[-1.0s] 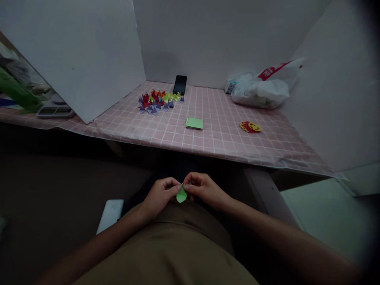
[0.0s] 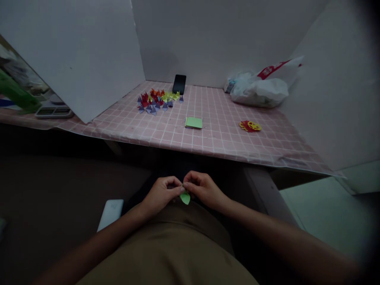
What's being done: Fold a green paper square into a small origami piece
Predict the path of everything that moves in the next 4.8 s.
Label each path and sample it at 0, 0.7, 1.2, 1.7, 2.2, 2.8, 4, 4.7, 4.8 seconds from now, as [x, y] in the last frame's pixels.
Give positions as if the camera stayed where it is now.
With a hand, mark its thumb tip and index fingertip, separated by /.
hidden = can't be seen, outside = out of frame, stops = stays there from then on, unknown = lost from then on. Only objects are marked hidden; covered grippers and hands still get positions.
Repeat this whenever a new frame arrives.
folded green origami paper: [185, 197] [183, 187] [184, 186] [182, 180] [182, 179] [183, 182] [183, 185] [181, 189] [180, 189]
left hand: [186, 188]/[184, 192] [179, 180]/[179, 186] [180, 182]/[180, 182] [179, 178]/[175, 181] [183, 182]/[178, 176] [185, 184]/[181, 177] [184, 187]/[182, 180] [186, 181]/[184, 186] [185, 180]/[185, 186]

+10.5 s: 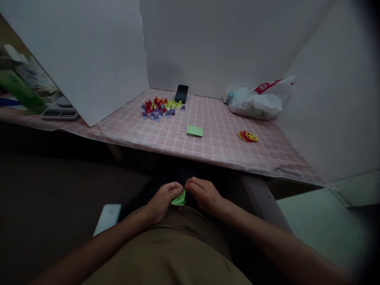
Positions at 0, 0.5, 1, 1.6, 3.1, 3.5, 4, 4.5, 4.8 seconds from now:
folded green origami paper: [180, 199] [179, 198] [181, 196] [185, 197] [185, 201] stops
right hand: [190, 190]/[185, 194] [187, 188]/[187, 192] [184, 189]/[185, 193] [184, 188]/[187, 195] [183, 193]/[186, 197] stops

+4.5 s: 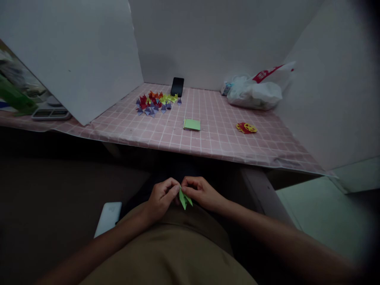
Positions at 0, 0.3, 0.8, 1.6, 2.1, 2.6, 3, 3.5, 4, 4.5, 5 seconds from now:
folded green origami paper: [185, 199] [183, 199] [185, 186] [181, 185] [180, 184] [180, 183] [179, 182] [180, 183] [179, 186] [182, 194] [179, 183]
left hand: [180, 186]/[180, 193] [179, 185]/[178, 193] [182, 183]/[181, 186] [182, 182]/[180, 183] [180, 182]/[178, 183] [179, 180]/[179, 182] [177, 179]/[178, 181] [179, 181]/[178, 184] [181, 182]/[179, 185] [186, 189]/[182, 193] [180, 183]/[178, 183]
right hand: [180, 189]/[185, 194] [180, 190]/[184, 195] [184, 180]/[187, 186] [182, 180]/[185, 183] [181, 181]/[185, 183] [182, 180]/[185, 182] [183, 179]/[183, 182] [182, 179]/[183, 183] [181, 182]/[183, 185] [183, 180]/[187, 188] [178, 185]/[183, 190]

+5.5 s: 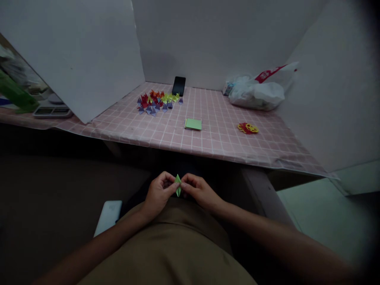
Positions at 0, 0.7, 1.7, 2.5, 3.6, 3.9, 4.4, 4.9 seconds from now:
folded green origami paper: [178, 185] [183, 184] [181, 180] [183, 189] [182, 193] [183, 184] [182, 182] [180, 182]
left hand: [181, 183]/[175, 183] [186, 187]/[183, 191] [181, 181]/[182, 185] [184, 185]/[183, 191] [186, 189]/[183, 194] [186, 189]/[182, 195] [179, 181]/[178, 190] [179, 181]/[177, 181]
right hand: [179, 185]/[183, 189] [184, 178]/[188, 183] [183, 179]/[187, 186] [181, 182]/[186, 187] [181, 180]/[187, 189] [183, 176]/[189, 186] [182, 180]/[188, 185] [181, 182]/[185, 187]

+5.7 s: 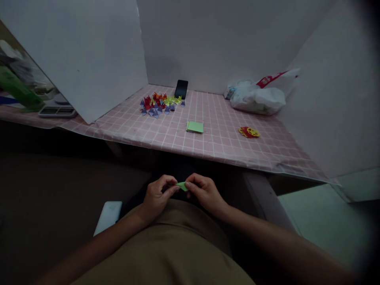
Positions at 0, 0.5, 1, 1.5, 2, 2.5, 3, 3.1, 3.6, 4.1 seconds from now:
left hand: [178, 187]/[176, 185] [177, 185]/[176, 186] [175, 186]/[174, 190] [175, 187]/[175, 192] [176, 187]/[174, 191] [179, 188]/[174, 190] [180, 186]/[178, 192] [179, 184]/[177, 190] [181, 186]/[177, 193] [183, 188]/[175, 197]

